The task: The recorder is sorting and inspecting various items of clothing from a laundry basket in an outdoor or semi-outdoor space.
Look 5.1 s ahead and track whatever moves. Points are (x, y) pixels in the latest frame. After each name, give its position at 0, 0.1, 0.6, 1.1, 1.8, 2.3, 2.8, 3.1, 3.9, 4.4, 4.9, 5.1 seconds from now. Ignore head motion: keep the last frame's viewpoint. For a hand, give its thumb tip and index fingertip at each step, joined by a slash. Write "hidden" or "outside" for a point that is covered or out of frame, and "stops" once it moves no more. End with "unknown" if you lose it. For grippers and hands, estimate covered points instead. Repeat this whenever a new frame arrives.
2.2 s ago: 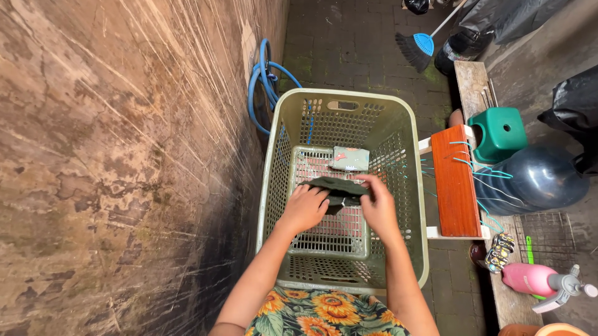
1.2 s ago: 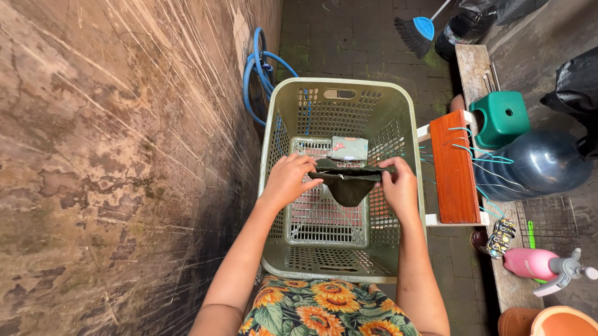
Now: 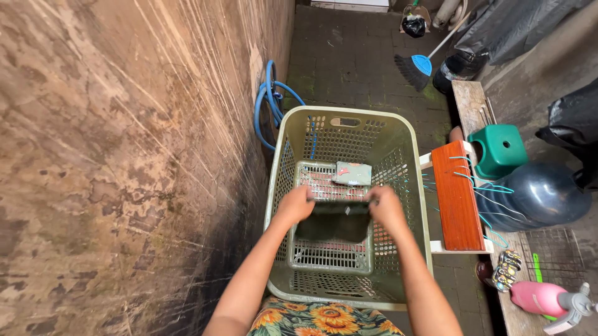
dark green shorts: (335, 221) (354, 191) (321, 264) (344, 197) (339, 215) (345, 168) (341, 174) (342, 198) (363, 213) (351, 187) (322, 192) (325, 195)
left hand: (312, 201)/(308, 191) (319, 179)/(317, 162) (302, 245)/(305, 241) (318, 199)/(321, 188) (322, 174)/(328, 170) (339, 161)/(333, 161) (346, 177)/(338, 157) (339, 185)/(345, 168) (333, 228)/(340, 224) (350, 230)/(357, 224) (281, 184)/(295, 172) (288, 191)/(298, 176)
right hand: (374, 203)/(369, 195) (393, 185)/(385, 174) (362, 258)/(348, 252) (361, 214)/(360, 200) (373, 183)/(372, 183) (355, 164)/(361, 164) (358, 179)/(347, 171) (342, 185)/(350, 160) (378, 174)/(388, 170) (352, 173)/(364, 156) (361, 201)/(364, 187) (366, 206)/(370, 193)

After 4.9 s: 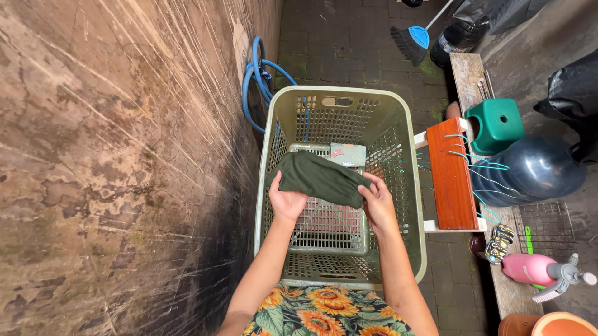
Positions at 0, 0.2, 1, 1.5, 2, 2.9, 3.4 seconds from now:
dark green shorts: (320, 178) (324, 181) (331, 204) (325, 182) (307, 150) stops
left hand: (278, 171)/(293, 158) (286, 178)/(296, 162) (322, 221)/(322, 203) (264, 204)/(249, 186) (265, 202)/(250, 188) (279, 204)/(262, 183) (385, 224)/(385, 200)
right hand: (361, 185)/(363, 171) (365, 190)/(369, 177) (338, 204)/(342, 195) (333, 180)/(337, 181) (323, 157)/(323, 155) (388, 205)/(380, 201) (455, 283)/(446, 274)

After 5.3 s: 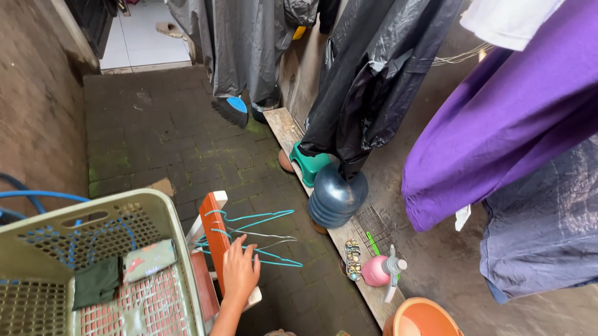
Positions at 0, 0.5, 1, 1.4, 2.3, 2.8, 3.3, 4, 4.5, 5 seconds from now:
white patterned child's shirt: (509, 21) (509, 21) outside outside outside outside outside outside (192, 335) (200, 331)
teal wire hanger: hidden hidden hidden (459, 304) outside outside outside (199, 283) (200, 261) (205, 262)
left hand: (256, 255)/(253, 245) (253, 255)/(252, 248) (250, 254)/(248, 249) (258, 256)/(258, 249) outside outside outside (147, 310)/(146, 304) (187, 298)/(186, 298) (190, 298)/(192, 299)

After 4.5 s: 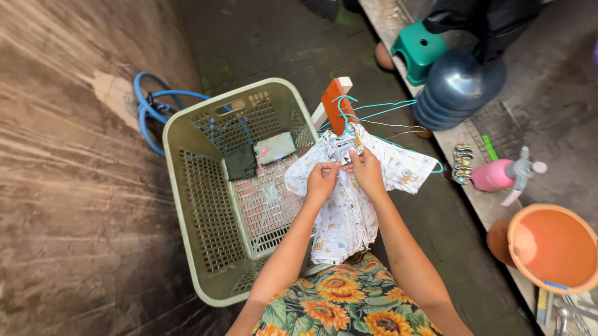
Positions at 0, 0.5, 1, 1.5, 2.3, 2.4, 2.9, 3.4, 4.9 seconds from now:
white patterned child's shirt: (348, 194) (354, 191) (358, 190) (362, 193) (360, 193) (360, 193) (359, 190) (366, 189) (320, 213)
teal wire hanger: (349, 133) (353, 134) (355, 137) (359, 137) (358, 137) (356, 137) (353, 141) (358, 148) (291, 193)
left hand: (340, 165)/(335, 166) (340, 166)/(340, 168) (346, 169)/(343, 169) (352, 172)/(348, 170) (350, 174)/(345, 170) (350, 174)/(345, 169) (356, 182)/(342, 180) (357, 173)/(333, 161) (258, 208)/(252, 202)
right hand: (349, 152)/(349, 148) (346, 173)/(353, 162) (355, 170)/(355, 169) (355, 171)/(359, 175) (360, 168)/(361, 175) (359, 168)/(360, 175) (378, 156)/(375, 162) (404, 150)/(394, 151) (377, 168)/(377, 166)

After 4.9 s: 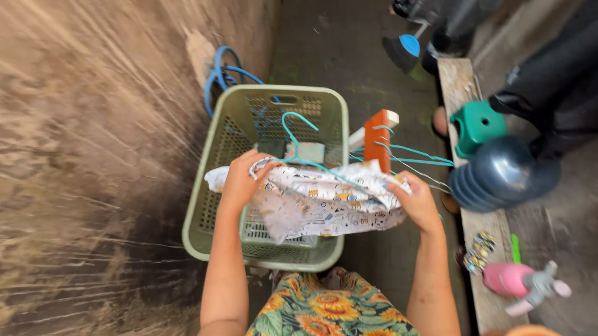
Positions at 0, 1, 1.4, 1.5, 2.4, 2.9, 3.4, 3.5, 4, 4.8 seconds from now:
white patterned child's shirt: (322, 199) (274, 183) (296, 187) (298, 187) (271, 149) (281, 160) (278, 163) (278, 169) (282, 185) (279, 186)
teal wire hanger: (306, 171) (261, 153) (279, 151) (281, 151) (261, 135) (278, 145) (262, 144) (265, 148) (277, 144) (322, 153)
left hand: (275, 166)/(272, 160) (224, 136)/(228, 134) (250, 140)/(253, 144) (250, 139)/(254, 143) (231, 135)/(233, 136) (243, 142)/(245, 139) (232, 141)/(234, 144) (236, 145)/(239, 148) (242, 152)/(251, 155) (285, 182)/(292, 168)
right hand: (389, 186)/(390, 185) (334, 180)/(331, 175) (356, 177)/(349, 161) (360, 175)/(353, 163) (341, 142)/(344, 137) (354, 159)/(355, 150) (353, 169)/(351, 157) (356, 171)/(355, 157) (323, 175)/(320, 171) (303, 168)/(300, 164)

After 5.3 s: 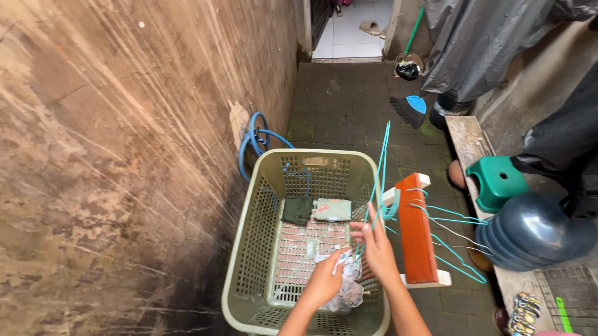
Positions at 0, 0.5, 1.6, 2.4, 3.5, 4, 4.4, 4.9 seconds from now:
white patterned child's shirt: (346, 278) (349, 272) (350, 273) (346, 271) (300, 232) (332, 255) (308, 273) (334, 275)
teal wire hanger: (379, 194) (481, 212) (495, 274) (451, 259) (432, 249) stops
left hand: (344, 265)/(348, 248) (333, 257)/(334, 241) (332, 254)/(333, 238) (326, 261)/(331, 241) (324, 241)/(325, 227) (343, 275)/(346, 271) (297, 236)/(297, 241) (315, 246)/(321, 246)
right hand: (367, 226)/(372, 205) (504, 242)/(501, 228) (486, 267)/(481, 259) (443, 253)/(439, 246) (322, 234)/(315, 229) (316, 216)/(305, 221) (292, 256)/(287, 247) (341, 267)/(338, 259)

